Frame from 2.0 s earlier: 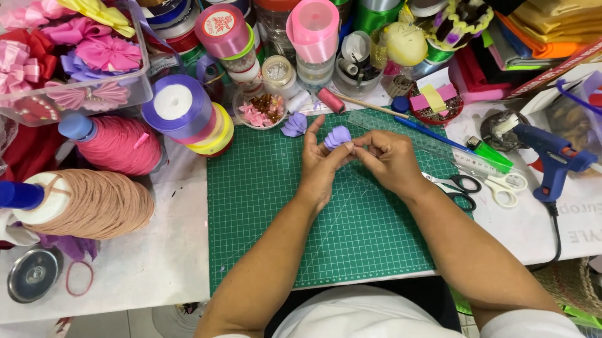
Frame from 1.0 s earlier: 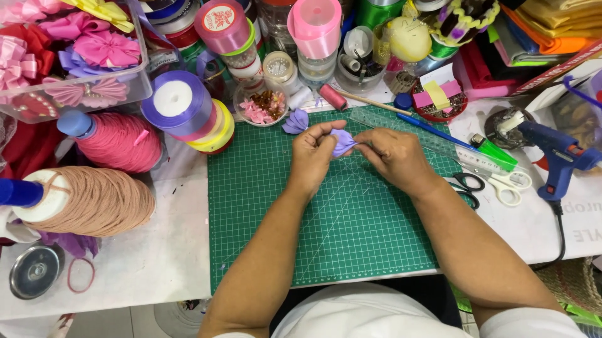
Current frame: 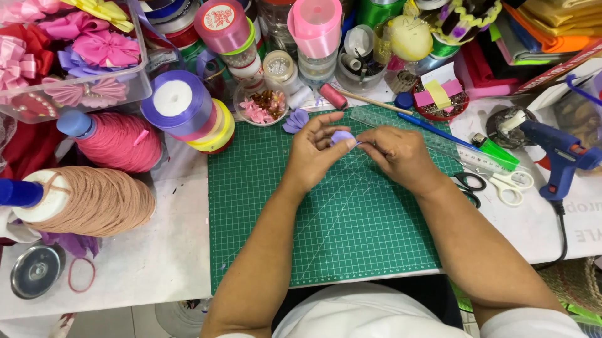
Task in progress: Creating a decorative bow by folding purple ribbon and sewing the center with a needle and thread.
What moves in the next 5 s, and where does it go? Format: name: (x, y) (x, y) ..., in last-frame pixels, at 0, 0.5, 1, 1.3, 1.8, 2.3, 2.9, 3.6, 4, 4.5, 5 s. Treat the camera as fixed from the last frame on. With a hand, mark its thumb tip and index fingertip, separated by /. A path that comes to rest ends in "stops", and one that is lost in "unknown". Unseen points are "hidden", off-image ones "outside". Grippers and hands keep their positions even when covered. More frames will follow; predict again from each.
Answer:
folded purple ribbon piece: (342, 139) (340, 146) (345, 153) (341, 156) (335, 148) (339, 147) (349, 174) (355, 174) (336, 147) (338, 147) (348, 166)
left hand: (355, 145)/(344, 116) (350, 148)/(352, 137) (355, 150)/(355, 140) (354, 151)/(353, 143) (353, 151)/(353, 143) (346, 139)/(345, 133) (360, 174)/(360, 167) (365, 176)/(366, 167) (349, 149)/(349, 140) (346, 138)/(342, 133) (362, 166)/(362, 157)
right hand: (359, 141)/(355, 137) (354, 146)/(351, 143) (357, 149)/(355, 146) (355, 150)/(355, 148) (355, 146)/(357, 148) (358, 146)/(354, 151) (359, 153)/(358, 159) (362, 149)/(360, 159) (355, 146)/(352, 153) (356, 150)/(351, 159) (359, 148)/(357, 153)

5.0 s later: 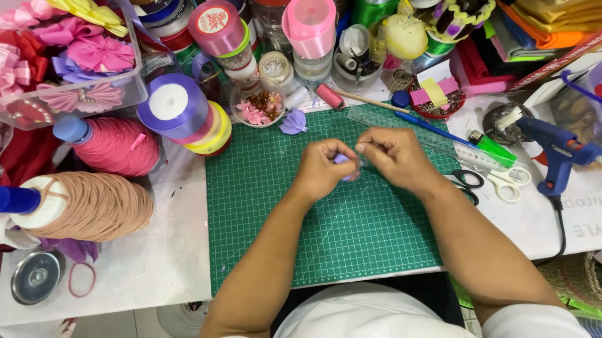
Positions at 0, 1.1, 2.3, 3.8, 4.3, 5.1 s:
folded purple ribbon piece: (345, 166) (336, 149) (325, 143) (337, 146) (332, 146) (308, 136)
left hand: (358, 166)/(358, 157) (346, 145)/(343, 141) (330, 132)/(313, 125) (345, 143)/(325, 118) (339, 138)/(315, 118) (321, 129)/(295, 100)
right hand: (355, 148)/(353, 153) (353, 149)/(349, 158) (353, 149)/(350, 150) (356, 145)/(350, 153) (354, 148)/(345, 153) (367, 156)/(363, 156)

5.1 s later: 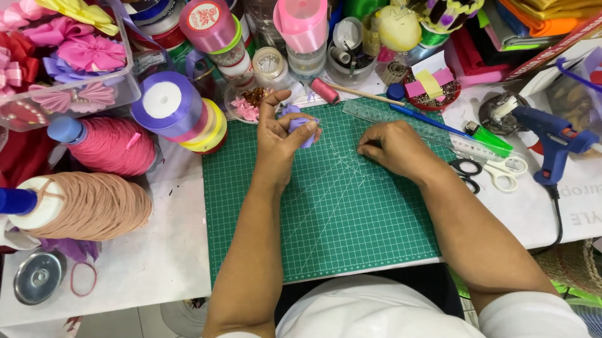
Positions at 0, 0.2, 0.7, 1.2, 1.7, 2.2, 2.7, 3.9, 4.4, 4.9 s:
folded purple ribbon piece: (302, 131) (301, 130) (313, 134) (322, 139) (326, 140) (327, 141) (329, 138) (349, 151) (350, 153) (338, 144)
sewing needle with white thread: (352, 161) (352, 161) (351, 162) (343, 140) (344, 134) (343, 135) (345, 132) (382, 120) (368, 131) (355, 140)
left hand: (315, 123)/(289, 95) (313, 120)/(286, 96) (320, 126)/(297, 100) (329, 131)/(305, 103) (334, 133)/(307, 104) (335, 137)/(307, 103) (339, 135)/(305, 103) (359, 156)/(340, 111) (361, 158)/(340, 105) (345, 140)/(315, 97)
right hand: (363, 149)/(359, 149) (363, 151)/(360, 151) (358, 154)/(365, 157) (349, 142)/(346, 139) (354, 138)/(345, 135) (353, 138)/(344, 134) (355, 137)/(346, 132) (391, 109)/(387, 114) (586, 119)/(572, 123) (365, 148)/(358, 139)

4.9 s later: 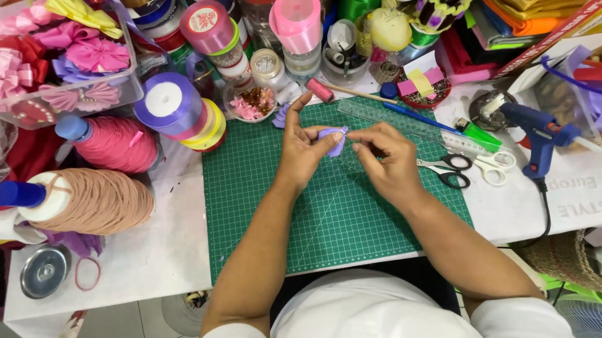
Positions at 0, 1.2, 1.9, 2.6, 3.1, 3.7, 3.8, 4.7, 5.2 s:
folded purple ribbon piece: (332, 140) (333, 141) (339, 146) (342, 149) (339, 144) (340, 145) (340, 145) (345, 152) (345, 155)
sewing needle with white thread: (347, 135) (348, 135) (351, 140) (417, 162) (363, 142) (357, 139) (357, 139) (357, 148) (389, 123)
left hand: (338, 136)/(309, 95) (342, 137)/(310, 97) (351, 146)/(324, 99) (355, 151)/(339, 106) (348, 141)/(321, 103) (348, 141)/(320, 102) (349, 141)/(320, 102) (358, 156)/(339, 107) (355, 157)/(338, 108)
right hand: (357, 143)/(350, 134) (358, 139)/(350, 133) (354, 136)/(351, 133) (448, 137)/(446, 139) (373, 144)/(369, 139) (367, 144)/(359, 139) (367, 144)/(358, 139) (357, 148)/(358, 142) (407, 92)/(408, 95)

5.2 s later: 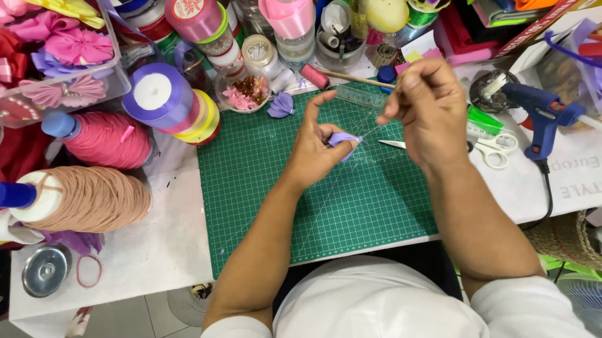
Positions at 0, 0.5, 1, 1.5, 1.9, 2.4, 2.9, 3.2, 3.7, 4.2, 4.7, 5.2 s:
folded purple ribbon piece: (343, 143) (327, 138) (323, 137) (328, 131) (317, 116) (292, 101) (310, 71) outside outside (298, 7) (306, 7) (313, 7)
sewing needle with white thread: (388, 108) (379, 85) (340, 122) (342, 122) (341, 105) (446, 131) (408, 57) outside outside outside outside (335, 4)
left hand: (353, 144)/(335, 94) (337, 135)/(317, 93) (332, 134)/(311, 93) (340, 132)/(314, 90) (329, 114)/(292, 73) (304, 96)/(260, 61) (327, 68)/(273, 21) outside outside (318, 6)/outside (324, 6)/outside (332, 10)/outside
right hand: (406, 74)/(407, 77) (387, 81)/(382, 84) (349, 127)/(338, 116) (346, 129)/(336, 116) (368, 104)/(358, 106) (475, 126)/(470, 132) (423, 56)/(419, 52) (344, 3)/outside outside outside outside (339, 7)/outside

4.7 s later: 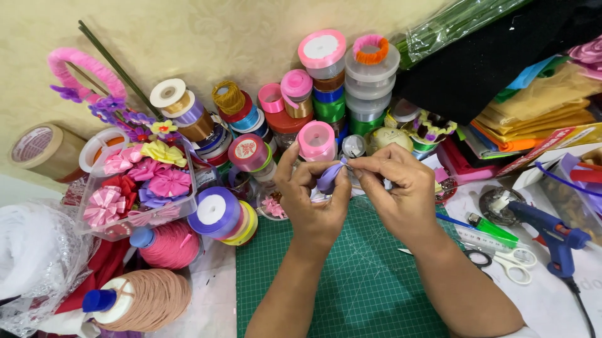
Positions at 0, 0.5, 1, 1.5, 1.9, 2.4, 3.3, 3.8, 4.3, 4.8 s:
folded purple ribbon piece: (330, 176) (336, 176) (348, 179) (352, 179) (342, 171) (334, 172) (331, 174) (336, 174) (345, 174) (351, 180)
sewing needle with white thread: (347, 165) (351, 168) (360, 171) (446, 165) (399, 167) (354, 169) (350, 167) (351, 167) (355, 168) (360, 167)
left hand: (343, 171)/(294, 145) (349, 173)/(302, 148) (359, 176)/(350, 148) (364, 180)/(350, 151) (352, 171)/(336, 141) (345, 168)/(320, 145) (343, 167)/(318, 146) (346, 166)/(329, 153) (352, 168)/(341, 160) (362, 177)/(353, 152)
right hand: (357, 168)/(349, 161) (354, 170)/(354, 164) (359, 168)/(360, 163) (469, 153)/(469, 157) (515, 216)/(522, 218) (361, 173)/(357, 167) (360, 171)/(350, 165) (361, 172)/(351, 164) (359, 172)/(358, 167) (360, 164)/(360, 166)

